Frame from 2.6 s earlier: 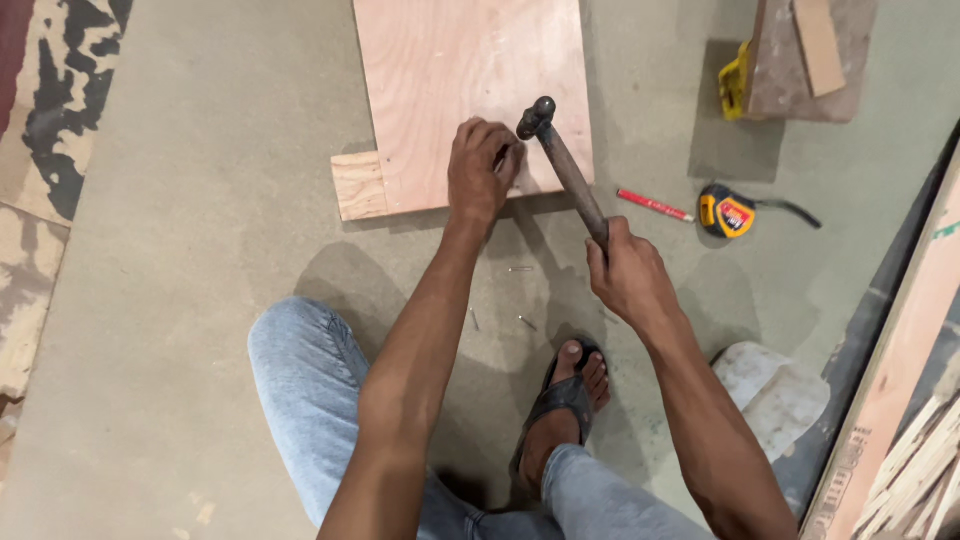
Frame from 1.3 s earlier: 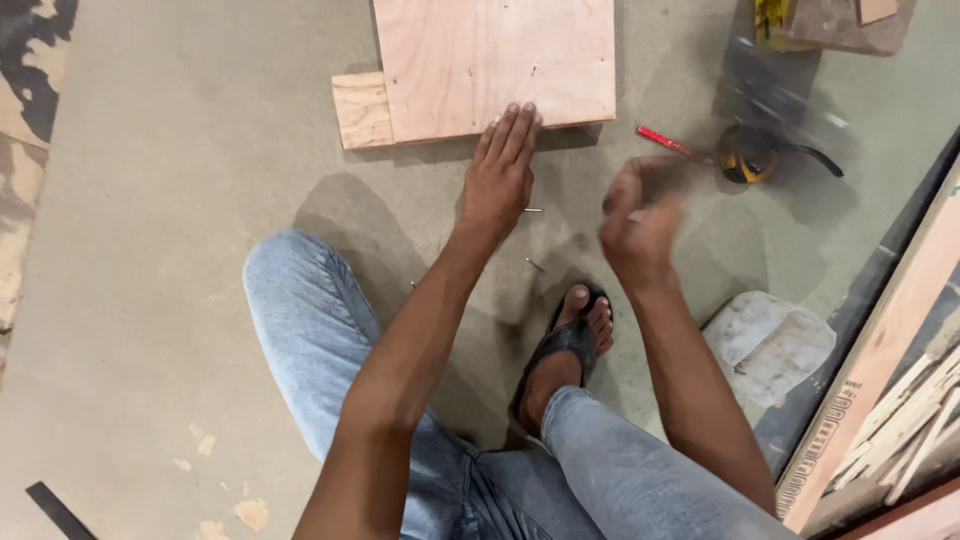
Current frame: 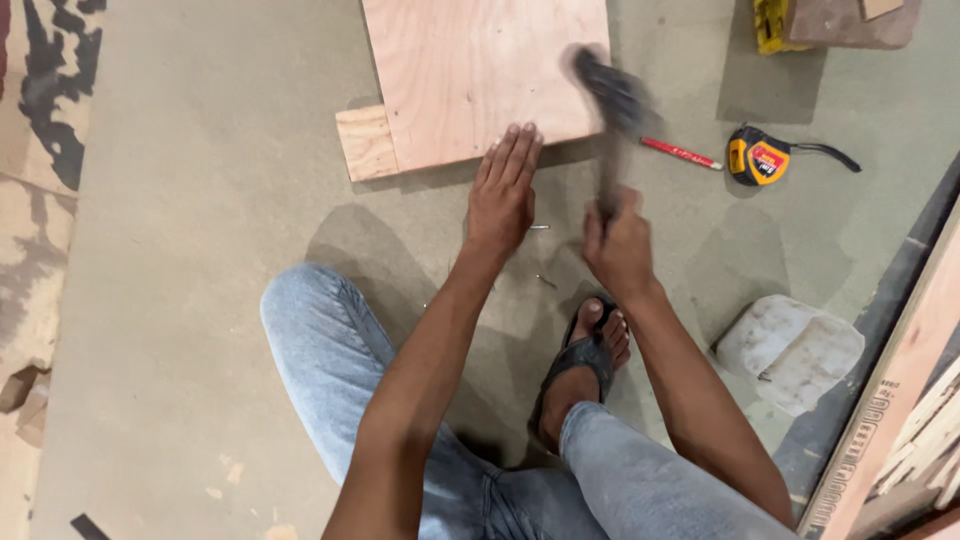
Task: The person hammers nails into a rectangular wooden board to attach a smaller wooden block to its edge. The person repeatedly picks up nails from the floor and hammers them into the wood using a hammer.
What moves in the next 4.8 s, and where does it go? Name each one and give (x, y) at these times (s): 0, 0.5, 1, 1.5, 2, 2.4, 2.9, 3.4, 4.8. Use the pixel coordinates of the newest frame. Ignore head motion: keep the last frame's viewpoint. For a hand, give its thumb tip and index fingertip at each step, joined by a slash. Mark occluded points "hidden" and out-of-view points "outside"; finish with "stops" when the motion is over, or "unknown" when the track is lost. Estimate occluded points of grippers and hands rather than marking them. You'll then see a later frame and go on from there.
ball-peen hammer: (612, 135) (565, 146) (665, 143) (736, 107) (715, 130) stops
red pencil: (681, 153) (681, 153) (681, 153) (681, 153) (681, 153) (667, 136) (724, 150) (763, 197) (747, 206)
left hand: (516, 179)/(537, 132) (518, 177)/(537, 129) (575, 167)/(554, 99) (562, 155)/(537, 82) (422, 171)/(405, 115) (458, 180)/(446, 121) (582, 159)/(578, 92) (607, 142)/(594, 84) (588, 168)/(582, 110)
right hand: (592, 204)/(606, 193) (579, 206)/(597, 194) (643, 183)/(648, 193) (738, 155)/(765, 157) (626, 146)/(630, 126) (664, 151)/(674, 135) (718, 150)/(712, 158) (767, 192)/(784, 187) (605, 180)/(627, 118)

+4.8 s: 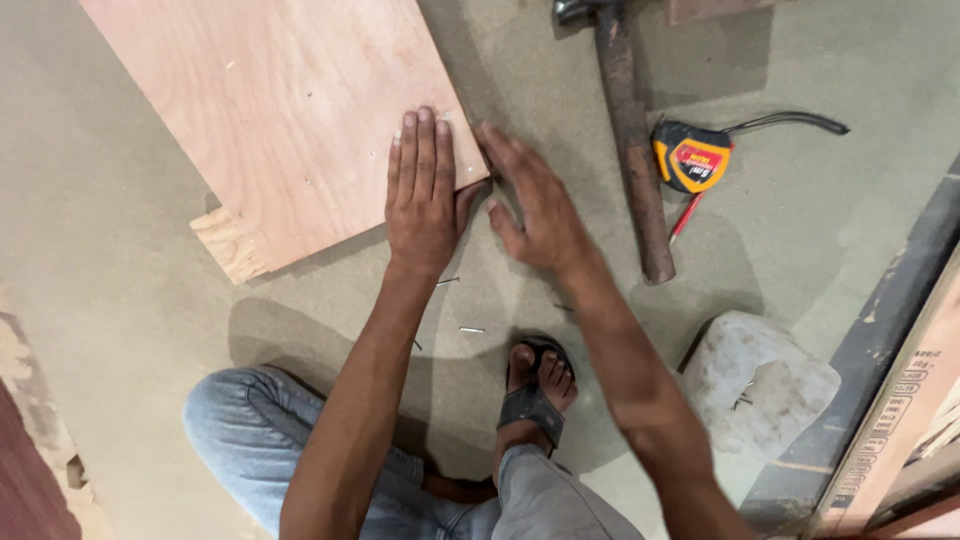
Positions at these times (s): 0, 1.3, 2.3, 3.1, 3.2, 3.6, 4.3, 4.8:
ball-peen hammer: (629, 127) (629, 127) (629, 127) (558, 203) (553, 199) (549, 209) (543, 205) (539, 214)
left hand: (487, 180)/(443, 124) (478, 180)/(437, 123) (360, 177)/(320, 135) (443, 132)/(412, 69) stops
right hand: (497, 207)/(496, 129) (524, 193)/(539, 133) (587, 106)/(622, 54) (559, 186)/(570, 117) (548, 193)/(556, 122) (538, 196)/(554, 128) (551, 193)/(591, 121) (524, 196)/(541, 124)

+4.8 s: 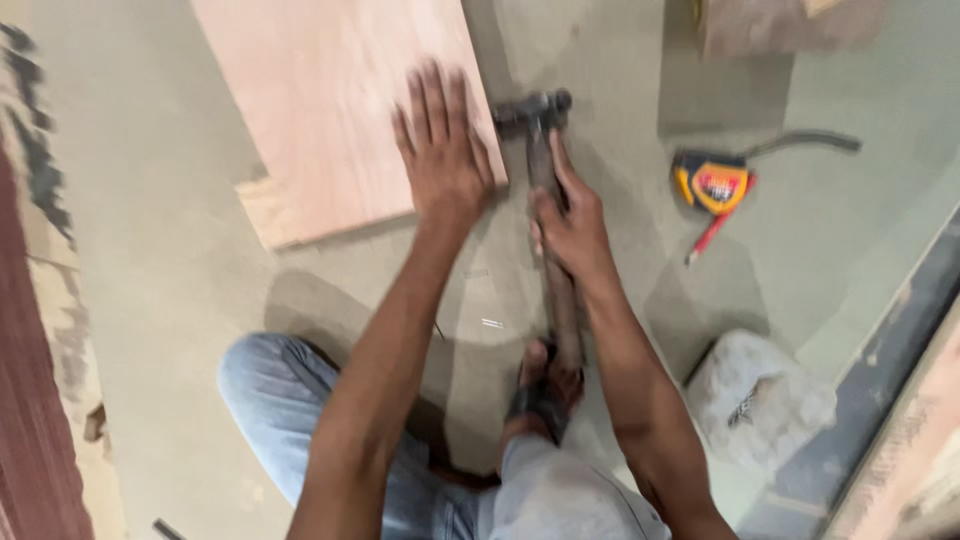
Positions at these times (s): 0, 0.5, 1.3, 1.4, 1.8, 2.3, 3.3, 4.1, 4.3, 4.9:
ball-peen hammer: (550, 210) (567, 229) (554, 38) (552, 35) (556, 38) (549, 199) stops
translucent plastic nail container: (759, 402) (759, 402) (759, 402) (759, 402) (759, 402) (759, 402) (759, 402) (759, 402) (759, 402) (701, 326)
left hand: (471, 136)/(452, 73) (469, 138)/(449, 75) (484, 137)/(427, 66) (481, 116)/(425, 45) (490, 108)/(440, 42) (414, 252)/(415, 245) (444, 292)/(421, 250) (452, 282)/(431, 251) (487, 288)/(456, 246) (511, 271)/(495, 234)
right hand: (538, 197)/(558, 132) (555, 203)/(574, 142) (567, 77)/(575, 36) (562, 87)/(576, 39) (570, 77)/(586, 31) (546, 146)/(551, 136) (470, 290)/(473, 248) (476, 248)/(469, 236) (574, 261)/(567, 245) (738, 344)/(743, 315)

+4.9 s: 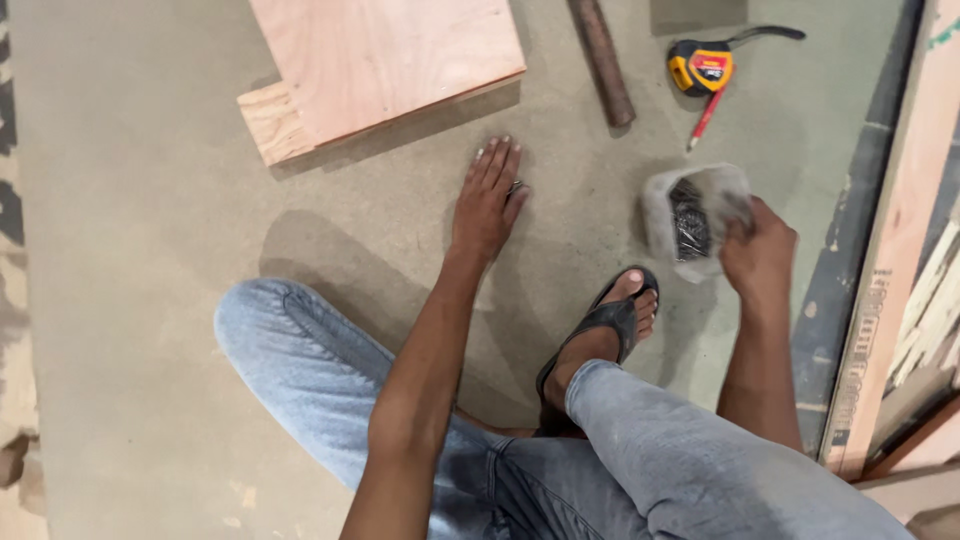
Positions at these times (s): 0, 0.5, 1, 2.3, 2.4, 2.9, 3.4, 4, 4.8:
translucent plastic nail container: (698, 220) (569, 126) (588, 128) (588, 128) (588, 128) (591, 126) (786, 164) (822, 159) (822, 159)
bunch of loose nails: (516, 186) (516, 186) (497, 179) hidden hidden hidden hidden hidden hidden
left hand: (529, 188)/(517, 144) (464, 195)/(459, 155) (465, 193)/(461, 156) (514, 220)/(498, 202) (512, 216)/(500, 204) (580, 129)/(579, 117) (542, 163)/(540, 169) (431, 146)/(405, 137) (516, 89)/(481, 16)
right hand: (735, 217)/(733, 191) (559, 150)/(557, 112) (513, 202)/(495, 180) (615, 117)/(617, 102) (628, 113)/(629, 99) (625, 121)/(638, 94) (827, 196)/(826, 194) (589, 82)/(589, 58) (536, 53)/(533, 37)

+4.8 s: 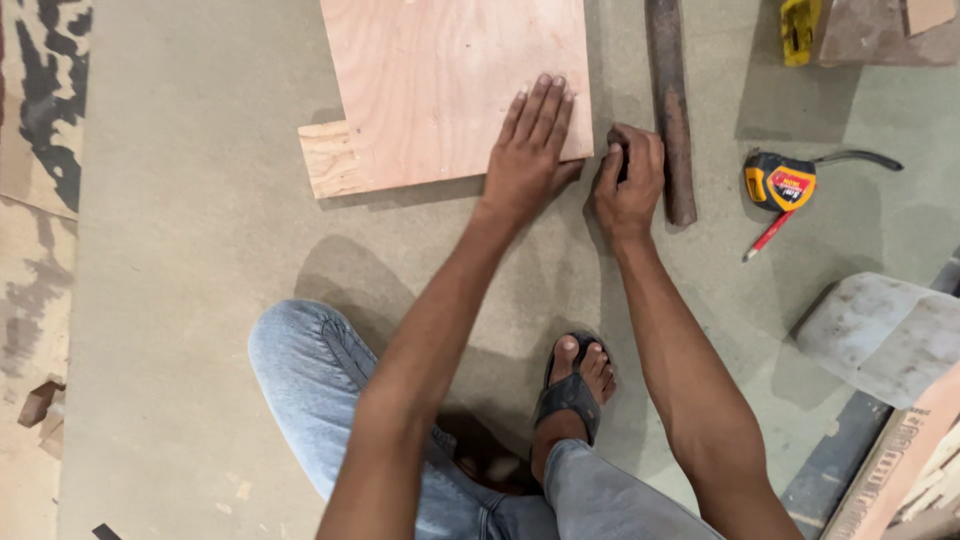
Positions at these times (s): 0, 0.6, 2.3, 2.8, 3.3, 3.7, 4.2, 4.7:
rectangular plywood board: (462, 87) (462, 87) (505, 196) outside (501, 89) (476, 88) outside outside
left hand: (586, 170)/(568, 95) (344, 47)/(337, 38) outside (394, 156)/(418, 159) (413, 242)/(432, 268) (358, 210)/(378, 230) outside outside
right hand: (618, 147)/(617, 129) (580, 2)/outside (913, 221)/(958, 279) outside (620, 96)/(631, 122) (643, 65)/(649, 43) outside outside

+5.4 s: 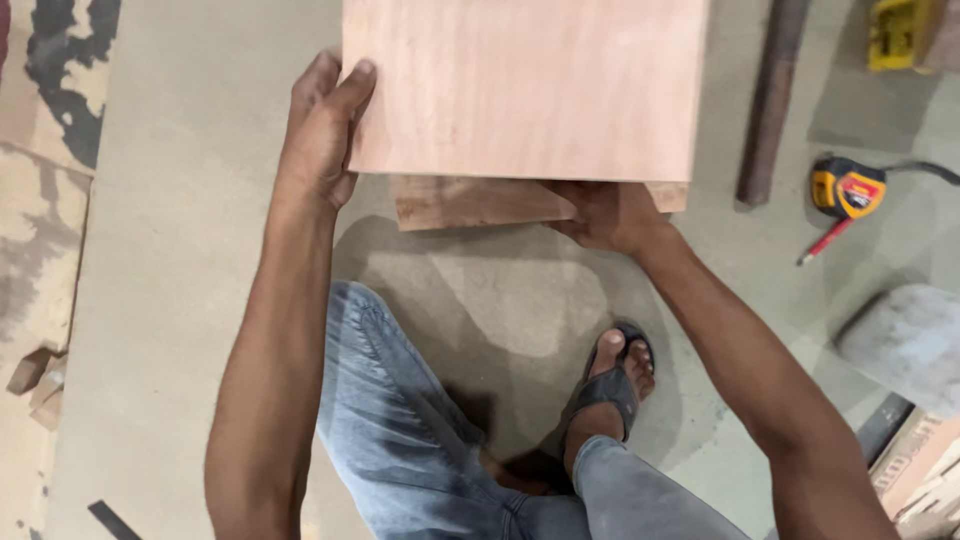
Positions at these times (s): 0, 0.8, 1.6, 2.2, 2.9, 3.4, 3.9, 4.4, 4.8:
rectangular plywood board: (522, 90) (550, 119) (541, 119) (536, 118) (534, 120) stops
small wooden block: (518, 202) (571, 207) (695, 149) (689, 166) stops
left hand: (363, 61)/(375, 50) (452, 212)/(406, 126) (443, 203)/(426, 155) (437, 207)/(422, 152) (434, 206)/(419, 157) (435, 206)/(421, 159) (428, 205)/(421, 158) (422, 199)/(423, 158) (422, 164)/(408, 143)
right hand: (551, 223)/(544, 167) (631, 228)/(666, 138) (626, 202)/(640, 164) (639, 212)/(638, 128) (637, 194)/(639, 171) (632, 198)/(642, 174) stops

